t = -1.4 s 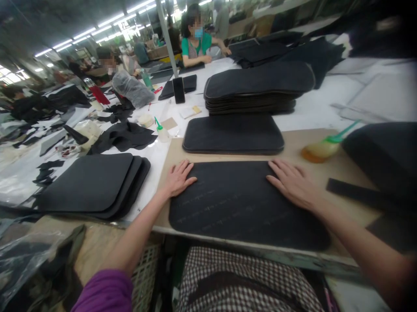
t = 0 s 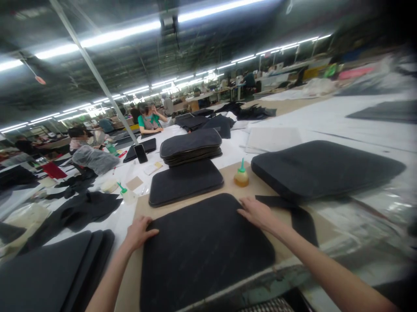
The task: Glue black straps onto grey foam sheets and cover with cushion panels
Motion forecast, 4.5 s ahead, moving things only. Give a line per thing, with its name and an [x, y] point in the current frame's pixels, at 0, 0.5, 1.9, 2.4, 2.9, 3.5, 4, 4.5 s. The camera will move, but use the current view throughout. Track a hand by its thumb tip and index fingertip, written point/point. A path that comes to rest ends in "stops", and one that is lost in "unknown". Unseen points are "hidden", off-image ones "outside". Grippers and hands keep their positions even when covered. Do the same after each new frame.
black cushion panel with faint print: [201, 247] [201, 247] [201, 247] [201, 247] [203, 248] [208, 234] [185, 178] [188, 178]
right hand: [239, 209]/[240, 204] [226, 199]/[226, 196] [272, 249]/[270, 239] [275, 253]/[273, 240] [250, 217]/[258, 224] [246, 199]/[249, 207] [213, 165]/[215, 170] [213, 166]/[216, 168]

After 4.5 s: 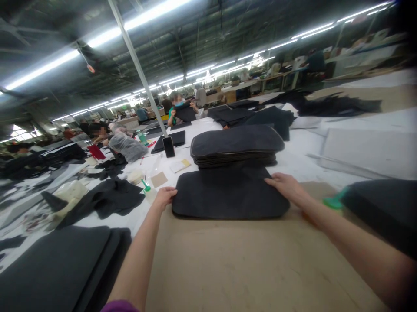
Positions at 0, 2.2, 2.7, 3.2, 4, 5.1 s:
plain black cushion panel: [55, 269] outside outside outside outside outside
amber glue bottle with green nozzle: [324, 206] [324, 206] [324, 206] [324, 206] hidden outside
left hand: [177, 189]/[177, 189] [84, 268]/[76, 267] outside/[87, 307] [164, 304]/[158, 308] outside/[234, 299] outside

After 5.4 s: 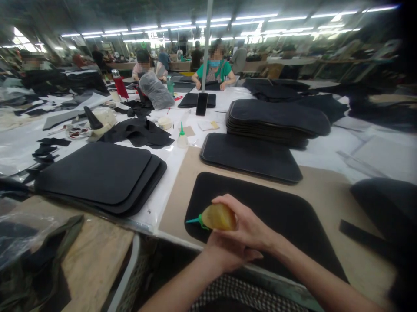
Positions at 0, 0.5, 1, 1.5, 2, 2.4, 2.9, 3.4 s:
amber glue bottle with green nozzle: [218, 218] [218, 215] [221, 184] [262, 184] [375, 223] outside outside [301, 279]
left hand: [263, 256]/[251, 224] [262, 255]/[250, 233] [265, 253]/[256, 221] [265, 254]/[261, 225] [259, 250]/[267, 228] [259, 252]/[267, 231] [262, 253]/[266, 231] [200, 202]/[207, 192]
right hand: [217, 231]/[214, 203] [219, 224]/[213, 201] [218, 188]/[221, 174] [260, 187]/[266, 175] [370, 223]/[387, 214] outside outside [308, 290]/[310, 265]

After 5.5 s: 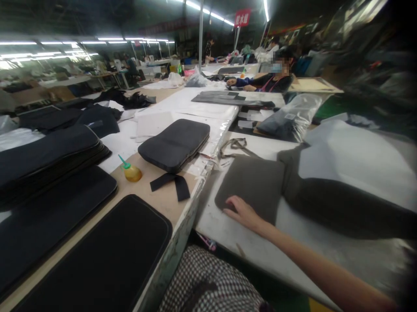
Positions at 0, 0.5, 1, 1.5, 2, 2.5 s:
grey foam sheet: [251, 186] [249, 187] [250, 187] [240, 214] [233, 208] [235, 208]
right hand: [226, 210]/[225, 205] [237, 215]/[237, 220] [245, 200]/[242, 201] [222, 227]/[218, 228] [260, 192]/[263, 185] [266, 186]/[272, 181]

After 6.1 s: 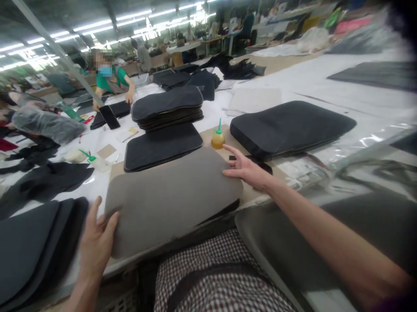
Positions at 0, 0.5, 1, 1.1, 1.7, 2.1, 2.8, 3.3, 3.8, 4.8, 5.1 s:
grey foam sheet: [173, 198] [178, 195] [175, 195] [175, 196] [176, 195] [181, 194] [180, 193] [174, 202] [173, 201] [180, 197] [180, 197]
right hand: [226, 172]/[222, 150] [222, 182]/[221, 172] [219, 191]/[217, 180] [219, 190]/[217, 180] [219, 192]/[217, 182] [218, 195]/[218, 182] [218, 194]/[217, 181] [223, 189]/[220, 179] [225, 190]/[223, 181] [218, 182]/[215, 175] [191, 185]/[186, 171]

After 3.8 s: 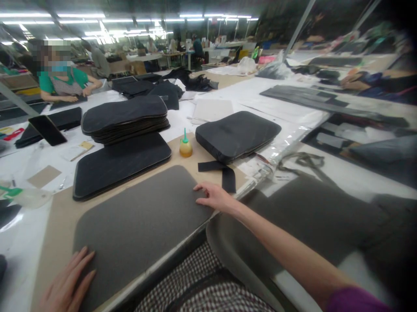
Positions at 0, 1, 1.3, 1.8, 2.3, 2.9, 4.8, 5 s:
amber glue bottle with green nozzle: [186, 148] [186, 148] [186, 148] [188, 148] [174, 154] [98, 241] hidden [101, 227]
grey foam sheet: [142, 227] [150, 220] stops
left hand: [90, 274]/[94, 251] [92, 258]/[90, 242] [146, 221]/[139, 200] [147, 219]/[141, 200] [145, 221]/[136, 202] unknown
right hand: [198, 201]/[195, 191] [190, 194]/[187, 187] [162, 202]/[156, 187] [184, 155]/[192, 142] [169, 163]/[166, 148] [73, 261]/[81, 231] unknown

